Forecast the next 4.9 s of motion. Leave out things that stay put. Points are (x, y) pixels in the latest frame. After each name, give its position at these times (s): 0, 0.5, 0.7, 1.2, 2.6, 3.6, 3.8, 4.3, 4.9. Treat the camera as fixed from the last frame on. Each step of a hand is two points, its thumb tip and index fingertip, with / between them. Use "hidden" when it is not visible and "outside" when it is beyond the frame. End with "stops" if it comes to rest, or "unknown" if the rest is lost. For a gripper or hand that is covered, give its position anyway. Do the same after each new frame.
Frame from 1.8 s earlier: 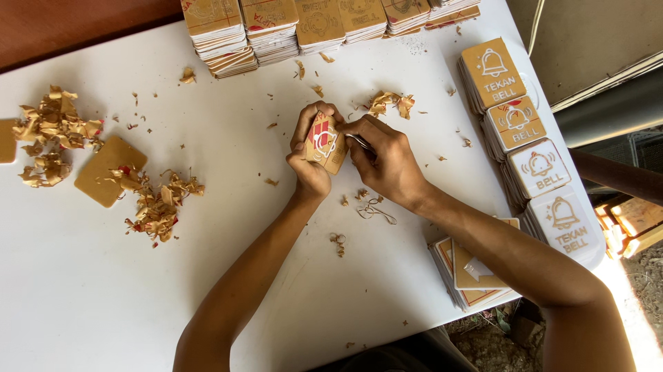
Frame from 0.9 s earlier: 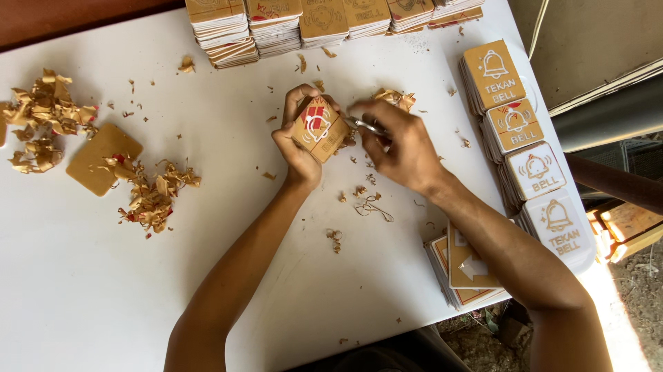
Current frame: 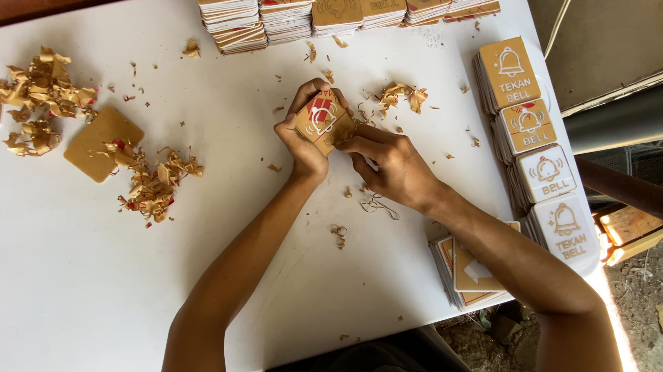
small metal picking tool: hidden hidden hidden (384, 129) hidden (365, 155) (365, 147) (356, 145) hidden
right hand: (350, 151)/(336, 152) (348, 153)/(332, 149) (350, 151)/(329, 145) (378, 131)/(359, 116) (352, 145)/(334, 141) (351, 156)/(332, 149) (356, 152)/(336, 135) (354, 150)/(333, 135) (368, 137)/(346, 124)

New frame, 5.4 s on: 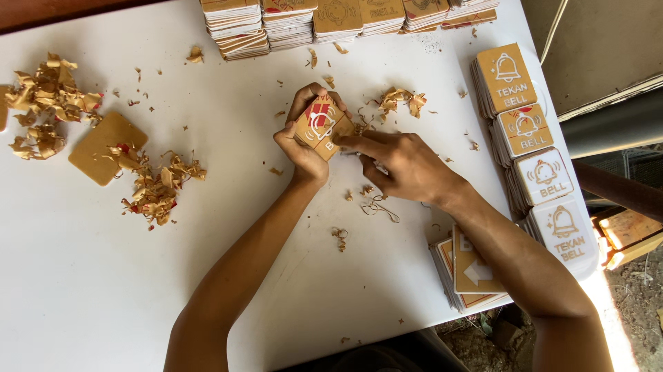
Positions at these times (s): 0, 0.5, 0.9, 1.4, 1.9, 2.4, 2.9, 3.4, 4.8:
square bell sign with tan and red backing paper: (323, 127) (324, 128) (324, 127) (322, 128) (321, 125) (321, 128) (322, 127) (321, 128) (353, 124)
left hand: (291, 122)/(323, 94) (292, 124)/(322, 94) (293, 124)/(322, 94) (290, 124)/(319, 95) (290, 124)/(317, 94) (291, 124)/(319, 95) (290, 123)/(319, 94) (290, 123)/(317, 94) (325, 105)/(364, 98)
right hand: (362, 157)/(339, 145) (364, 146)/(346, 138) (361, 148)/(345, 145) (359, 148)/(344, 147) (391, 113)/(380, 97) (364, 139)/(351, 136) (365, 140)/(353, 138) (363, 140)/(349, 139) (359, 152)/(342, 152)

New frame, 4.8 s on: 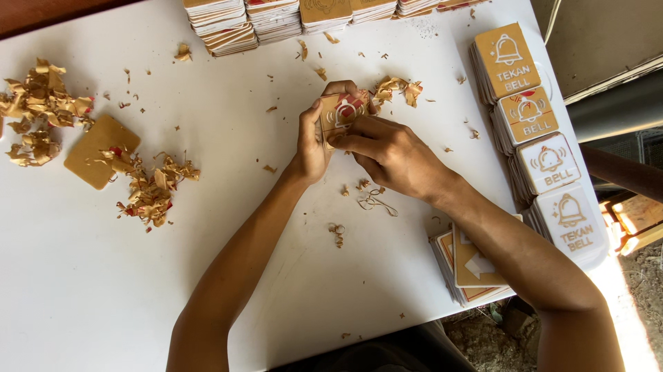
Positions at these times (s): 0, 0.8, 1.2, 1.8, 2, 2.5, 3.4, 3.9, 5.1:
left hand: (314, 99)/(354, 89) (325, 99)/(352, 99) (319, 99)/(358, 89) (327, 98)/(360, 91) (327, 98)/(364, 86) (324, 102)/(363, 87) (326, 96)/(367, 74) (319, 93)/(361, 77) (319, 92)/(352, 90)
right hand: (351, 146)/(333, 147) (349, 144)/(333, 148) (350, 143)/(337, 141) (351, 143)/(333, 144) (364, 130)/(340, 128) (354, 143)/(330, 136) (355, 128)/(337, 108) (355, 141)/(339, 142) (341, 138)/(324, 134)

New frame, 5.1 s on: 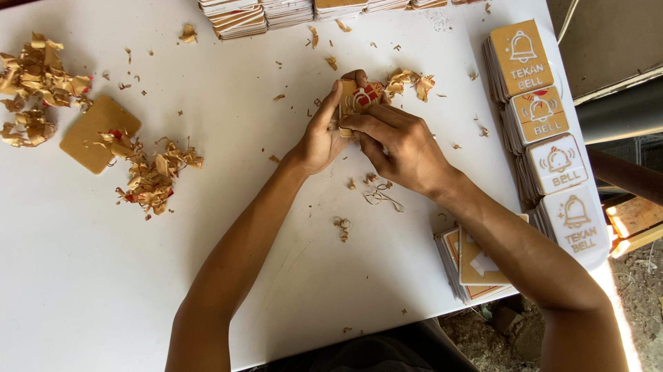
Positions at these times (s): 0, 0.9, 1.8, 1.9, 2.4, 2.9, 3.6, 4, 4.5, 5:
square bell sign with tan and red backing paper: (360, 106) (356, 101) (334, 92) (336, 93) (327, 91) (330, 89) (365, 116) (373, 128) (362, 113) (362, 109)
left hand: (334, 80)/(367, 80) (330, 74)/(367, 75) (298, 82)/(334, 67) (299, 83)/(337, 69) (285, 81)/(326, 64) (332, 80)/(331, 55) (377, 115)/(391, 100) (382, 129)/(384, 111) (370, 112)/(381, 102) (333, 83)/(381, 65)
right hand: (355, 129)/(338, 124) (381, 132)/(354, 128) (370, 133)/(346, 114) (376, 131)/(345, 116) (384, 121)/(355, 112) (412, 100)/(388, 86) (437, 81)/(419, 61) (458, 68)/(442, 47) (451, 78)/(441, 30) (392, 103)/(380, 85)

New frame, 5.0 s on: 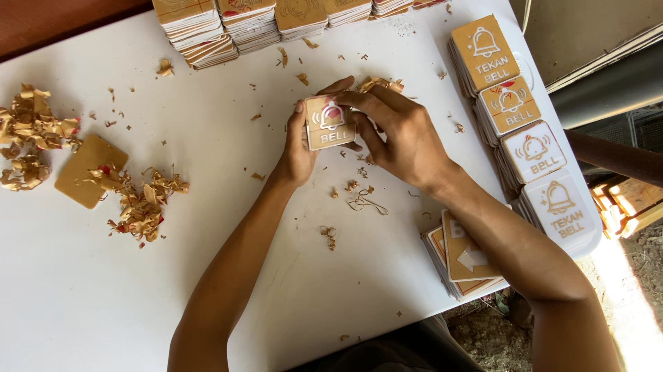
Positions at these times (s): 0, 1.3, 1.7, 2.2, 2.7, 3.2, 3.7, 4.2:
square bell sign with tan and red backing paper: (330, 121) (342, 128) (344, 128) (341, 126) (340, 130) (341, 125) (329, 114) (334, 127)
small metal picking tool: hidden hidden hidden hidden (347, 121) (365, 121) (395, 106) hidden
left hand: (297, 100)/(345, 78) (326, 127)/(342, 100) (331, 120)/(344, 94) (329, 106)/(348, 87) (329, 109)/(353, 93) (316, 113)/(342, 94) (302, 100)/(335, 68) (313, 113)/(343, 95)
right hand: (354, 113)/(338, 98) (332, 118)/(323, 118) (336, 119)/(323, 119) (332, 116)/(323, 118) (334, 116)/(323, 102) (345, 112)/(335, 104) (374, 87)/(376, 57) (334, 118)/(321, 116)

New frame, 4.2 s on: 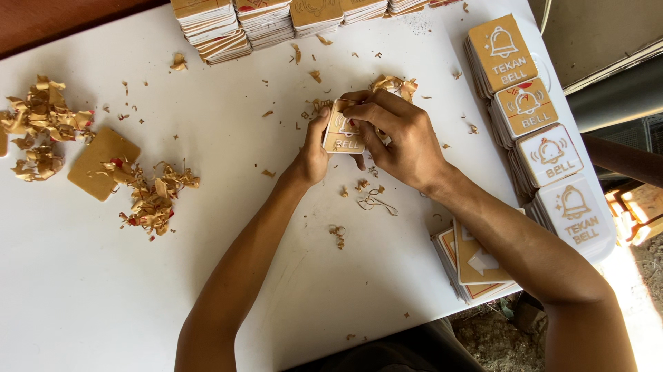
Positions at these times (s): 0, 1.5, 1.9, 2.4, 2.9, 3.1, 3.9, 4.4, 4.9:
small metal picking tool: hidden hidden hidden hidden hidden hidden (358, 133) (369, 140) (374, 129)
left hand: (326, 111)/(356, 94) (339, 112)/(365, 97) (322, 111)/(364, 100) (310, 99)/(350, 86) (314, 99)/(356, 84) (311, 97)/(353, 85) (309, 93)/(353, 81) (318, 101)/(360, 92) (317, 98)/(364, 91)
right hand: (349, 117)/(336, 115) (350, 116)/(335, 115) (348, 136)/(336, 138) (375, 149)/(355, 153) (358, 144)/(323, 139) (359, 137)/(331, 133) (356, 136)/(337, 113) (360, 137)/(349, 130) (370, 132)/(361, 133)

